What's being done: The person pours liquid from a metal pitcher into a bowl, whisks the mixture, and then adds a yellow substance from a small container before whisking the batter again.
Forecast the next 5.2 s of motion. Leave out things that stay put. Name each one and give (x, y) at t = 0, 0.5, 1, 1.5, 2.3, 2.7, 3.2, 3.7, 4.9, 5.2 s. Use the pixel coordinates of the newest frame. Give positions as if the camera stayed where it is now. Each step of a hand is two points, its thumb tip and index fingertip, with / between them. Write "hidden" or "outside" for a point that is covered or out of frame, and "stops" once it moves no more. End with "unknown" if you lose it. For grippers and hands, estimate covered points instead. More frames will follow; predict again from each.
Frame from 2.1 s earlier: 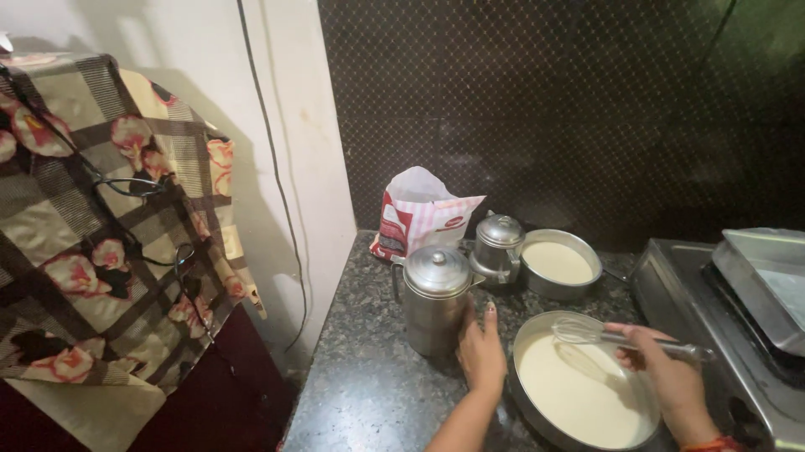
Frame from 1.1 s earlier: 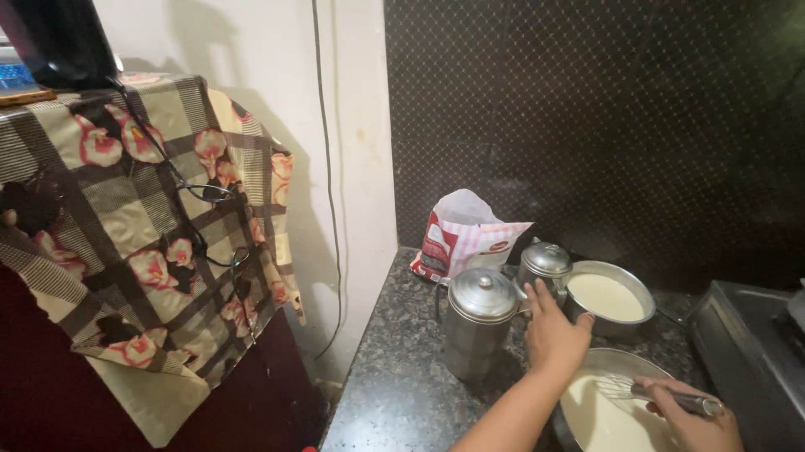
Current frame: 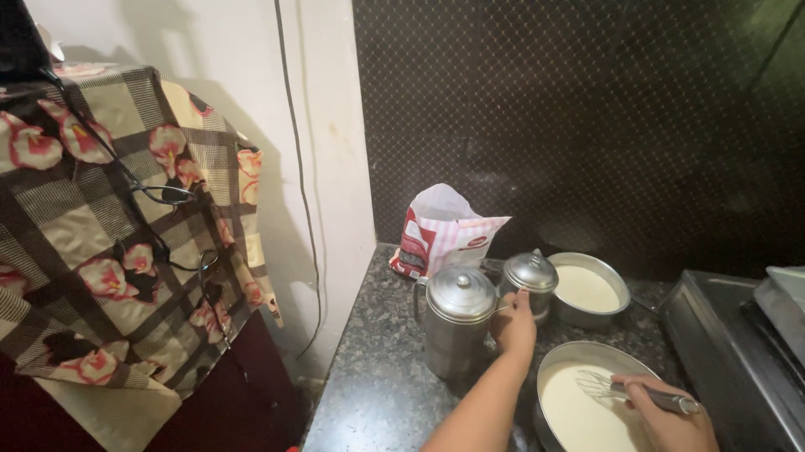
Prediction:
small steel lidded oil pitcher: (527, 286) (552, 311) (558, 333) (580, 361) (557, 379) (551, 375) (553, 352) (527, 342) (538, 356) (538, 356)
steel wire whisk: (633, 394) (649, 387) (693, 390) (715, 376) (661, 403) (648, 408) (650, 410) (647, 407) (630, 427) (628, 418)
left hand: (523, 292)/(521, 303) (536, 305)/(532, 325) (541, 317)/(532, 328) (576, 316)/(543, 341) (582, 341)/(541, 340) (575, 344)/(538, 338) (555, 309)/(534, 327) (504, 316)/(500, 346) (550, 411)/(542, 379) (555, 407)/(541, 376)
right hand: (633, 384)/(618, 383) (653, 376)/(636, 378) (698, 376)/(678, 376) (721, 364)/(722, 367) (660, 393)/(658, 387) (647, 400)/(644, 394) (648, 400)/(641, 396) (645, 398)/(641, 394) (619, 428)/(626, 434) (618, 414)/(614, 426)

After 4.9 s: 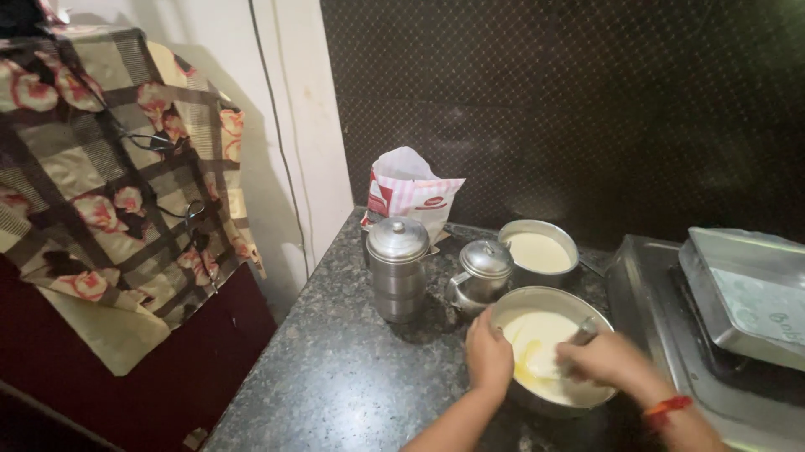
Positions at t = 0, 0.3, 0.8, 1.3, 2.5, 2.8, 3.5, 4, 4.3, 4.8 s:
steel wire whisk: (569, 349) (566, 340) (591, 321) (555, 307) (586, 360) (549, 323) (603, 375) (586, 361) (538, 347) (539, 361)
right hand: (557, 348)/(566, 356) (556, 335)/(555, 348) (578, 319)/(596, 330) (546, 302)/(552, 310) (577, 338)/(579, 355) (546, 319)/(540, 327) (591, 362)/(599, 368) (574, 355)/(589, 371) (535, 340)/(532, 354) (535, 345)/(538, 361)

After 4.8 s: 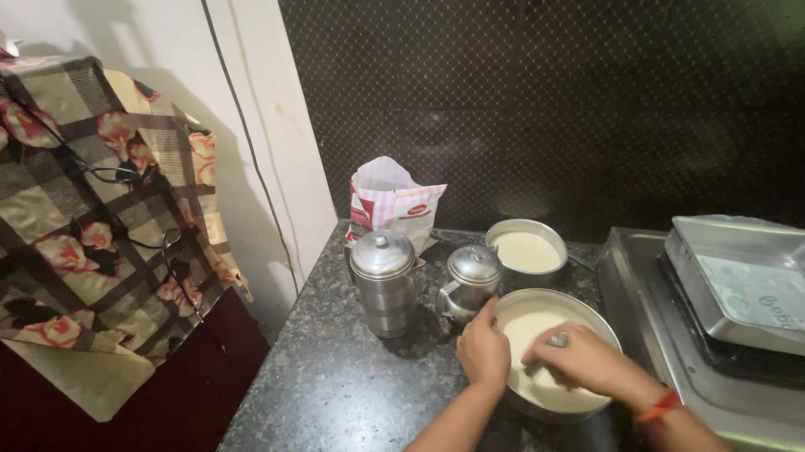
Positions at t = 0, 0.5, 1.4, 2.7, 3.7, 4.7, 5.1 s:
steel wire whisk: (537, 362) (539, 372) (546, 354) (558, 321) (600, 373) (609, 370) (544, 318)
right hand: (532, 346)/(536, 361) (531, 361)/(534, 364) (552, 343)/(541, 351) (549, 316)/(553, 325) (598, 347)/(596, 362) (603, 344)/(603, 361) (540, 304)/(536, 315)

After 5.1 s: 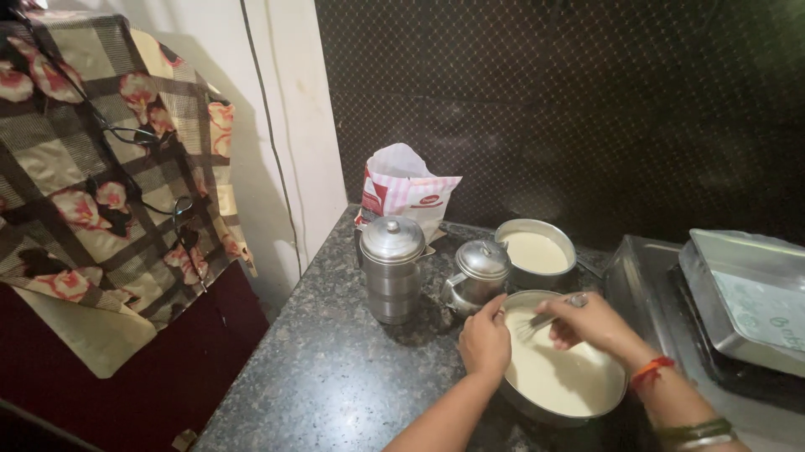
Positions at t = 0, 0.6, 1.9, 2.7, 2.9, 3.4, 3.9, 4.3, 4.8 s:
steel wire whisk: (547, 318) (550, 327) (572, 363) (592, 321) (549, 330) (548, 335) (545, 316) (599, 324) (605, 345)
right hand: (544, 303)/(538, 314) (554, 313)/(540, 323) (564, 354)/(566, 366) (593, 310)/(600, 324) (545, 316)/(544, 332) (549, 327)/(542, 335) (539, 309)/(543, 314) (598, 311)/(605, 320) (601, 331)/(612, 346)

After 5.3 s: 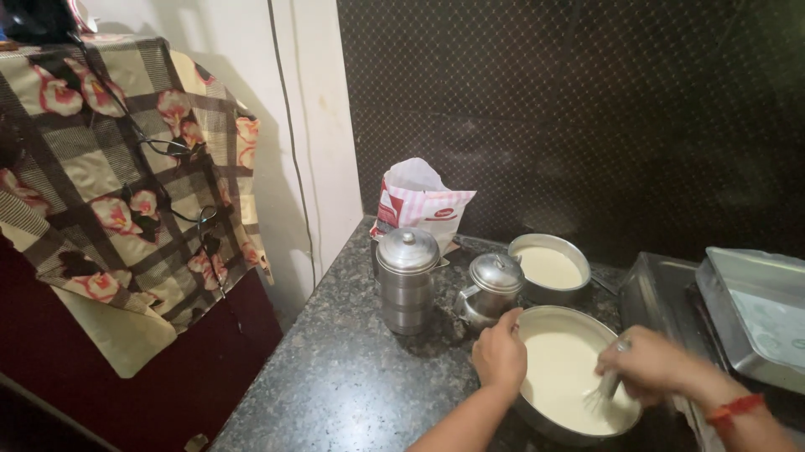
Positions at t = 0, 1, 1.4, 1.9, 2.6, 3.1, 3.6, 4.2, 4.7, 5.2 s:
steel wire whisk: (609, 380) (624, 380) (551, 352) (627, 387) (578, 382) (560, 351) (581, 320) (593, 331) (601, 333) (609, 332)
right hand: (597, 360)/(605, 376) (618, 355)/(621, 370) (550, 335)/(542, 349) (627, 367)/(624, 379) (573, 357)/(571, 375) (558, 335)/(551, 350) (583, 307)/(584, 314) (588, 317)/(594, 331) (603, 317)/(604, 332) (608, 318)/(613, 334)

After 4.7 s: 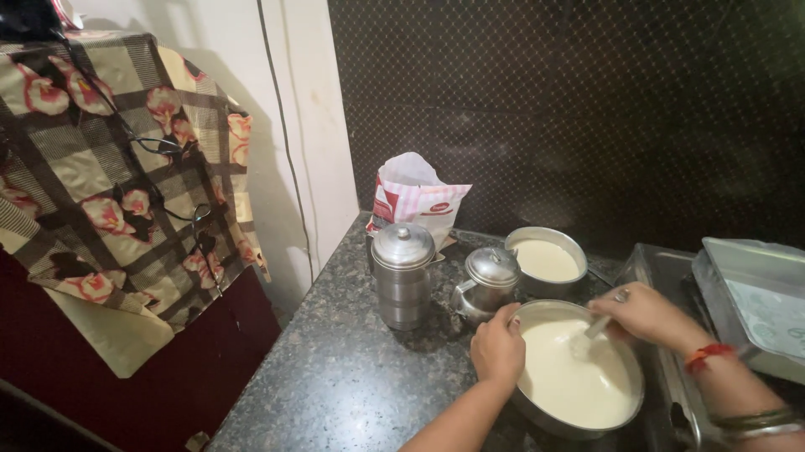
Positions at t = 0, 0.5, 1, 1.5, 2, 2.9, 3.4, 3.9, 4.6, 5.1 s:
steel wire whisk: (597, 325) (605, 325) (604, 331) (610, 332) (616, 351) (566, 352) (615, 317) (620, 312) (589, 347) (593, 339)
left hand: (514, 322)/(515, 306) (511, 322)/(515, 305) (512, 322)/(515, 304) (510, 321)/(514, 304) (517, 320)/(517, 305) (511, 309)/(510, 308) (510, 302)/(511, 311) (514, 304)/(513, 319) (512, 315)/(514, 315) (512, 314)/(513, 313)
right hand: (599, 310)/(600, 324) (604, 311)/(610, 327) (603, 314)/(608, 327) (609, 318)/(613, 331) (605, 335)/(613, 346) (570, 320)/(566, 339) (654, 287)/(628, 307) (668, 286)/(638, 302) (605, 329)/(595, 342) (605, 322)/(604, 327)

